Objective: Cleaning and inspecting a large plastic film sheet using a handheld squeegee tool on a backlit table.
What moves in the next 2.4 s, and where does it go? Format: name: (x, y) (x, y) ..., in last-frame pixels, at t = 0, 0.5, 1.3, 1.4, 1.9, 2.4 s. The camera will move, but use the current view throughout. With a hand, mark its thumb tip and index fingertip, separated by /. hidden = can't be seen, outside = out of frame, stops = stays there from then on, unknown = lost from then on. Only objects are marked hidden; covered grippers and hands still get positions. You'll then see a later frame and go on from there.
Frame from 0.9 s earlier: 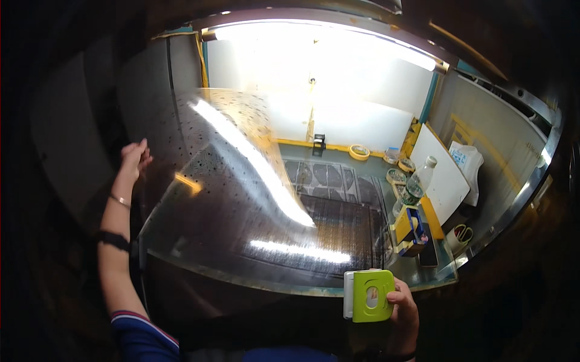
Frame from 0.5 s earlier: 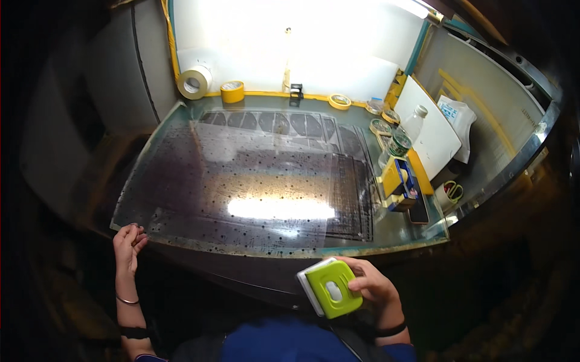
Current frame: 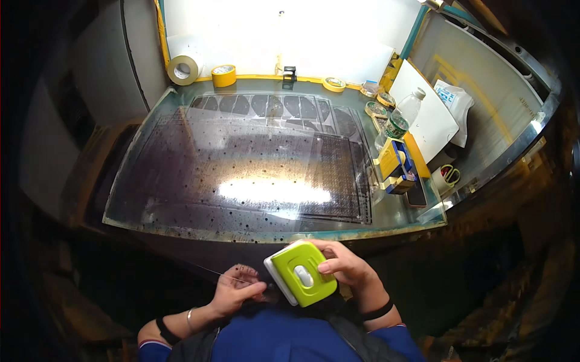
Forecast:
green and white hole punch: (302, 274) (354, 235) (352, 235) (351, 234) (339, 226) (338, 224)
left hand: (259, 285)/(254, 277) (271, 258)/(272, 255) (279, 261)/(281, 263) (274, 260)/(277, 260) (269, 241)/(276, 237) (271, 237)/(277, 233)
right hand: (324, 268)/(297, 248) (377, 237)/(365, 224) (377, 237)/(361, 224) (376, 237)/(361, 224) (365, 228)/(346, 215) (369, 228)/(344, 214)

